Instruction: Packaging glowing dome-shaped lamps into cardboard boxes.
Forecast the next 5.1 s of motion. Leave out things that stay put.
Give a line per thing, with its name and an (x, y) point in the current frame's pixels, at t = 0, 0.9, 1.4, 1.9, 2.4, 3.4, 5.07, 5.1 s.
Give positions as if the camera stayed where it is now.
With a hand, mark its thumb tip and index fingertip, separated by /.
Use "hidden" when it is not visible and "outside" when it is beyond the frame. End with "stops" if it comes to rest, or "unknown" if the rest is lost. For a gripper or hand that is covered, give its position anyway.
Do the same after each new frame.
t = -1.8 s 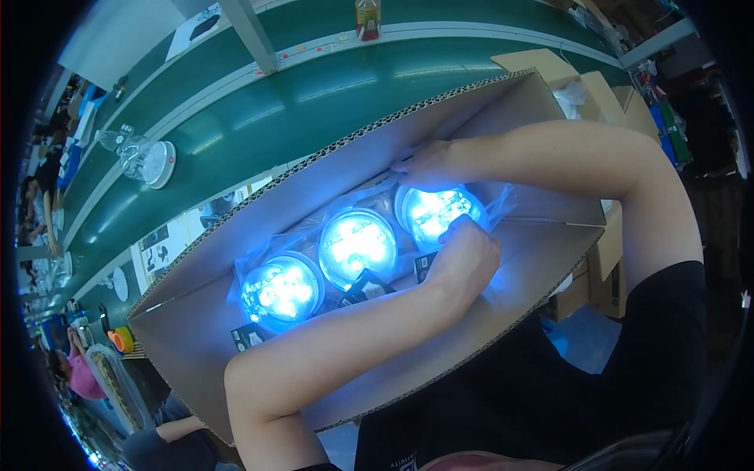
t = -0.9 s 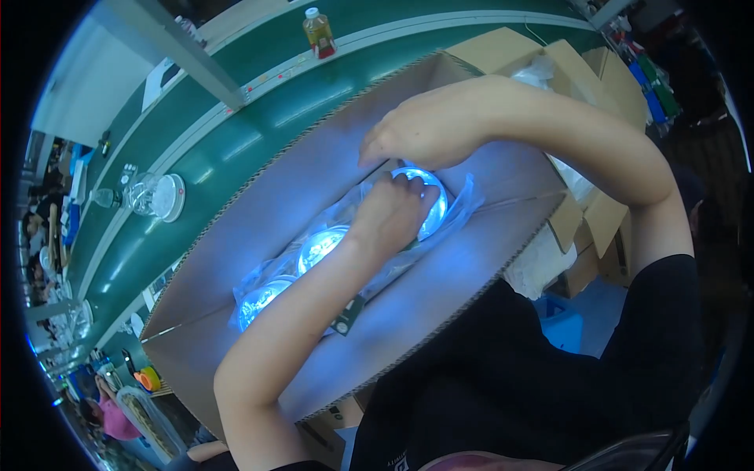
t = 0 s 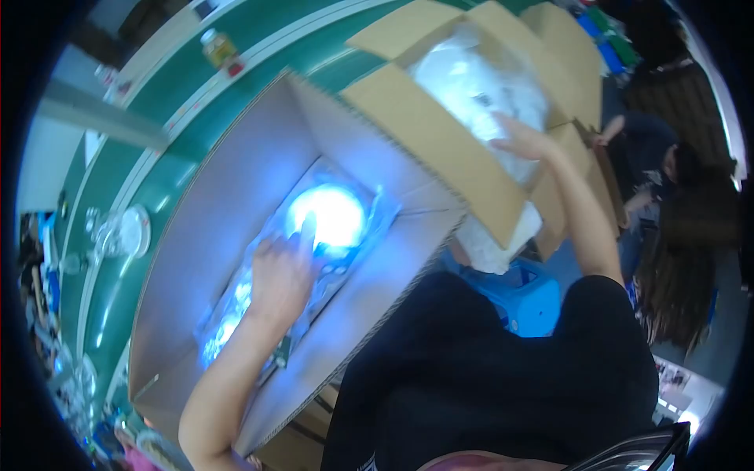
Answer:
long brown cardboard box: (289, 265) (289, 265) (289, 265) (289, 265) (289, 265) (289, 265) (252, 302) (251, 306)
clear plastic sheet: (495, 112) (575, 114) (639, 110) (483, 71) (294, 107) (230, 309) (259, 322) (259, 326)
left hand: (322, 259)/(310, 217) (242, 294)/(224, 292) (383, 273)/(370, 216) (420, 24)/outside (110, 321)/(81, 267) (171, 417)/(155, 390) (218, 388)/(171, 360) (211, 388)/(168, 362)
right hand: (494, 142)/(495, 111) (596, 56)/(600, 46) unknown

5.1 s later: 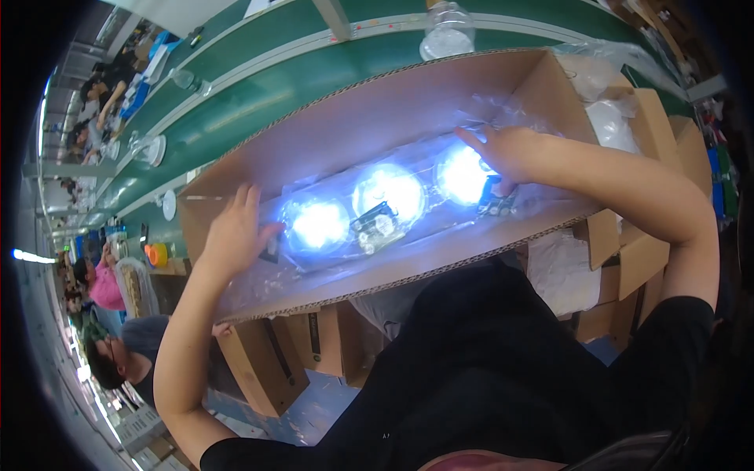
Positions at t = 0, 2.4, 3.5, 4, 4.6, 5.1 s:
long brown cardboard box: (383, 188) hidden (629, 302) (635, 301) (674, 311) hidden
dome lamp with green tag: (448, 33) (448, 33) (557, 14) (435, 99) (305, 172) (302, 194)
clear plastic sheet: (595, 67) (595, 67) (611, 35) (503, 35) (392, 123) (358, 184)
left hand: (278, 235)/(256, 184) (554, 29)/(558, 20) outside (429, 30)/(400, 33) (277, 170)/(266, 171) (287, 182)/(281, 178)

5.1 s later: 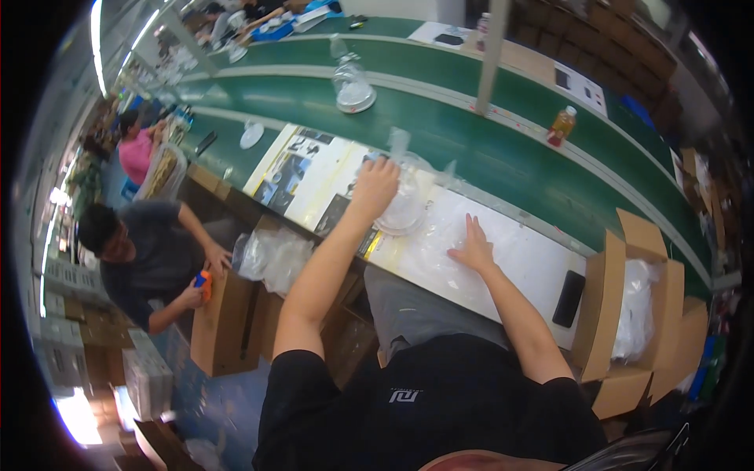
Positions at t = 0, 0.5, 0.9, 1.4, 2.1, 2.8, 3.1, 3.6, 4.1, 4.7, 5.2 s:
dome lamp with green tag: (398, 200) (397, 197) (397, 197) (397, 197) (397, 197) (397, 197) (397, 197) (398, 202) (392, 205) (330, 172) (307, 168)
clear plastic sheet: (438, 224) (440, 258) (722, 267) (666, 320) (650, 318) (642, 293) (641, 296) (641, 296) hidden hidden hidden
long brown cardboard box: hidden (317, 339) (326, 353) (341, 352) (339, 347) (324, 355) (319, 349) (283, 369) (242, 313) (280, 258) (358, 184)
left hand: (397, 183)/(395, 177) (450, 306)/(456, 290) (359, 341)/(350, 338) (380, 350)/(374, 345) (374, 342)/(371, 344) (310, 357)/(306, 349) (282, 373)/(276, 365) (209, 390)/(201, 382) (183, 392)/(175, 382) (236, 345)/(236, 338) (312, 296)/(325, 280)
right hand: (452, 251)/(471, 214) (468, 294)/(466, 278) (717, 321)/(723, 319) (652, 361)/(660, 349) (673, 333)/(678, 327) (623, 288)/(625, 282) (657, 279)/(663, 264) (406, 205)/(403, 182) (389, 182)/(380, 179) (314, 147)/(313, 144) (435, 84)/(438, 78)

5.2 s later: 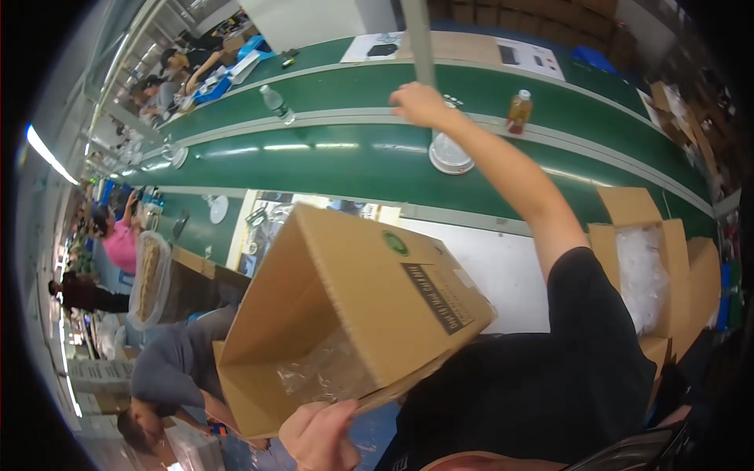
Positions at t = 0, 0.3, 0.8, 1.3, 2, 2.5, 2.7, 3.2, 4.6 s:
long brown cardboard box: (348, 318) (427, 304) (428, 304) (411, 332) (394, 367) stops
dome lamp with green tag: (451, 148) (451, 148) (496, 151) (368, 362) (245, 400) (255, 404) (252, 422) outside (299, 414)
left hand: (343, 417)/(350, 405) (485, 403)/(513, 373) (360, 402)/(367, 377) (374, 408)/(380, 397) (310, 395)/(307, 379) (296, 388)/(266, 366) (292, 396)/(254, 374) (339, 442)/(332, 446) (313, 392)/(312, 376)
right hand: (388, 118)/(389, 109) (471, 132)/(465, 108) (485, 128)/(481, 118) (442, 56)/(452, 33) outside/(170, 466) outside outside (484, 311)/(482, 312) (320, 347)/(314, 319)

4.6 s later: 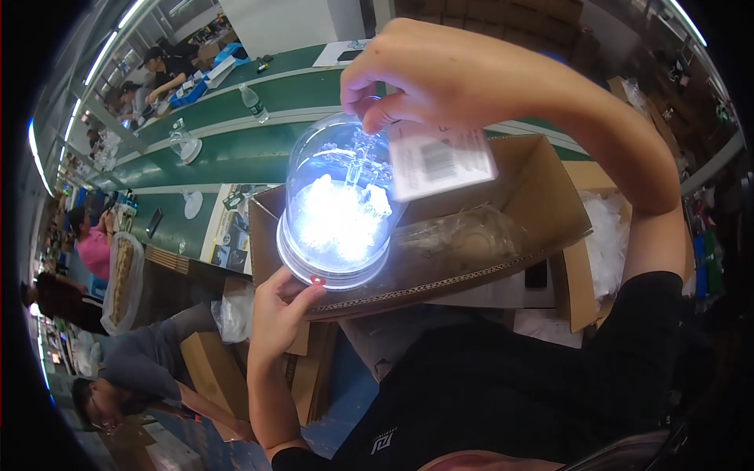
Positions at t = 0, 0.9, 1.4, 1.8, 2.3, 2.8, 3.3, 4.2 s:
dome lamp with green tag: (342, 206) (334, 200) (384, 170) (441, 163) (396, 232) (365, 245) (343, 265) (346, 263)
crumpled clear plastic liner: (454, 239) (454, 239) (398, 245) (377, 247) (343, 268) (426, 272) (421, 264) (411, 260)
left hand: (322, 291)/(320, 274) (311, 282)/(310, 267) (342, 262)/(346, 248) (324, 290)/(331, 290) (337, 276)/(343, 270) (352, 318)/(351, 320) (383, 315)/(378, 314) (340, 274)/(338, 249)
right hand: (373, 124)/(368, 109) (382, 104)/(364, 101) (436, 111)/(407, 81) (467, 147)/(452, 129) (414, 224)/(400, 218) (372, 232)/(357, 232) (357, 254)/(338, 251) (428, 266)/(419, 252)

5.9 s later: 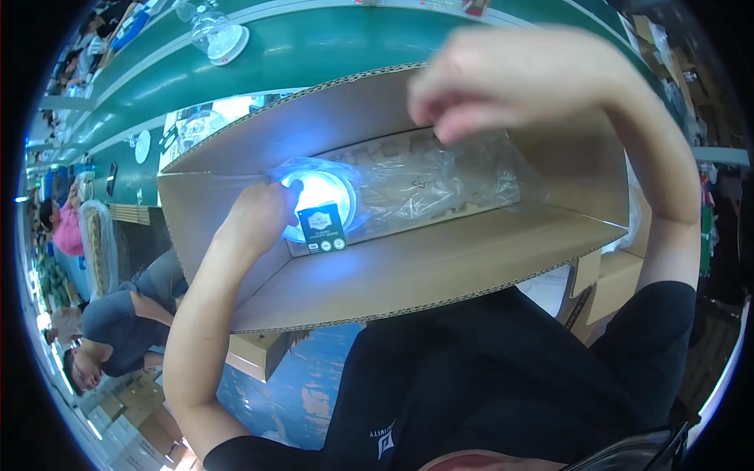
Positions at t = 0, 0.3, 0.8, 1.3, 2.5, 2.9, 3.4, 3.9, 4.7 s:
long brown cardboard box: (401, 198) (401, 198) (401, 198) (401, 198) (441, 170) (458, 171) (439, 173) (409, 174) (409, 174)
dome lamp with green tag: (219, 38) (219, 38) (219, 38) (219, 38) (219, 38) outside outside outside (472, 30)
crumpled clear plastic liner: (424, 183) (414, 184) (422, 179) (425, 174) (441, 179) stops
left hand: (290, 216)/(292, 191) (287, 206)/(293, 188) (292, 211)/(295, 195) (297, 212)/(295, 190) (267, 15)/outside outside outside unknown
right hand: (438, 144)/(433, 121) (459, 195)/(462, 181) (396, 163)/(397, 159) (407, 239)/(390, 234) (474, 73)/(467, 63) (470, 65)/(477, 70) (468, 62)/(470, 61) (484, 18)/outside (555, 205)/(634, 134)

